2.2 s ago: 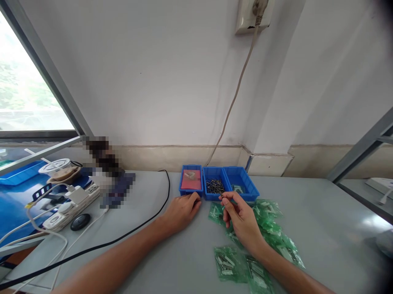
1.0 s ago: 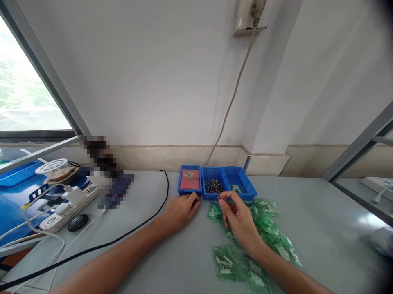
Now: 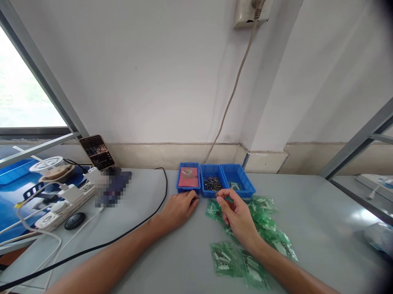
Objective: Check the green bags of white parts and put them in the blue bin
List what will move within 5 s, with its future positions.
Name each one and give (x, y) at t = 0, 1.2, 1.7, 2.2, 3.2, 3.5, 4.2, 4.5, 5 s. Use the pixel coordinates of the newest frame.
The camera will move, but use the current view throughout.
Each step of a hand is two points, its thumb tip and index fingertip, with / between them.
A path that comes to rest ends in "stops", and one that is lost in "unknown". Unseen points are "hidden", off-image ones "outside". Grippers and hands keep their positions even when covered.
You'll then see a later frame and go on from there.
small dark metal screw: (217, 195) (217, 194) (221, 194) (225, 190) (204, 210) (205, 209) (205, 204) (212, 195) (216, 195)
left hand: (197, 200)/(195, 201) (197, 201)/(196, 201) (197, 201)/(195, 201) (200, 206)/(199, 206) (204, 213)/(203, 212) (204, 212)/(203, 210) (202, 207)/(203, 205) (200, 204)/(201, 200) (200, 204)/(200, 201)
right hand: (218, 197)/(218, 197) (219, 196)/(219, 201) (222, 190)/(227, 207) (228, 188)/(226, 196) (210, 210)/(210, 214) (211, 208)/(211, 215) (213, 206)/(207, 208) (217, 199)/(211, 200) (218, 196)/(217, 197)

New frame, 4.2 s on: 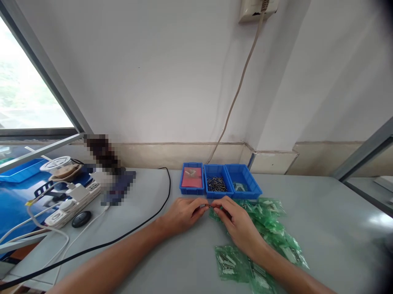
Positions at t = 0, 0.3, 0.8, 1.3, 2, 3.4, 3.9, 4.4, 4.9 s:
small dark metal screw: (209, 205) (216, 197) (220, 196) (220, 196) (221, 194) stops
right hand: (217, 207)/(211, 209) (222, 200)/(216, 202) (222, 197)/(221, 198) (220, 198)/(221, 198) (223, 195)/(220, 198) (223, 195)/(220, 199) (225, 194)/(222, 197) stops

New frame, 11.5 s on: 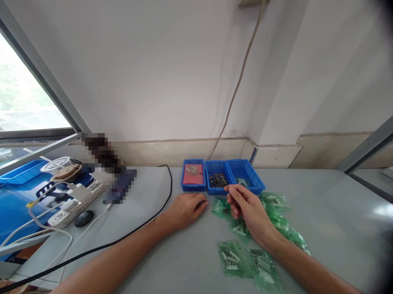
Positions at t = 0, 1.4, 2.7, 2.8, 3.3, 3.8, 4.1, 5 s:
green bag of white parts: (220, 207) (219, 206) (211, 203) (211, 204) (214, 207) (213, 206) (212, 201) (215, 204)
left hand: (205, 203)/(204, 205) (206, 203)/(205, 205) (209, 208)/(209, 198) (209, 208)/(209, 203) (209, 210)/(208, 211) (208, 210)/(209, 208) (206, 206)/(206, 204) (208, 207)/(204, 207)
right hand: (229, 186)/(227, 191) (219, 212)/(216, 210) (224, 204)/(221, 212) (224, 204)/(220, 211) (217, 210)/(213, 207) (220, 206)/(217, 211) (219, 206)/(217, 205) (217, 208)/(224, 215)

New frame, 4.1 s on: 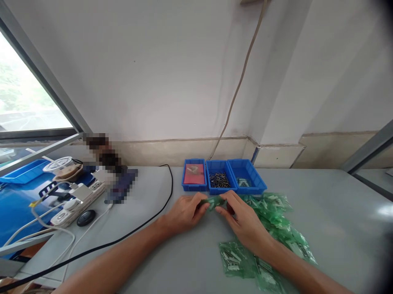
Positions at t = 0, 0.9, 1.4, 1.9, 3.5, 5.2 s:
green bag of white parts: (214, 202) (217, 205) (215, 205) (216, 206) (222, 192) (223, 191)
left hand: (207, 206)/(207, 204) (209, 207)/(206, 207) (209, 210)/(210, 206) (210, 212)/(212, 206) (94, 140)/(58, 133) (119, 137)/(95, 135)
right hand: (220, 206)/(218, 205) (218, 208)/(225, 216) (221, 211)/(223, 214) (224, 212)/(221, 210) (227, 198)/(228, 202) (227, 196)/(228, 200)

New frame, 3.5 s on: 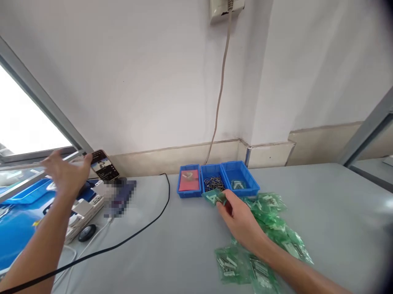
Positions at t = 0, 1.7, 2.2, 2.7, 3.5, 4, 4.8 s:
left hand: (91, 157)/(58, 154) (115, 152)/(94, 152) (115, 152)/(96, 154) unknown

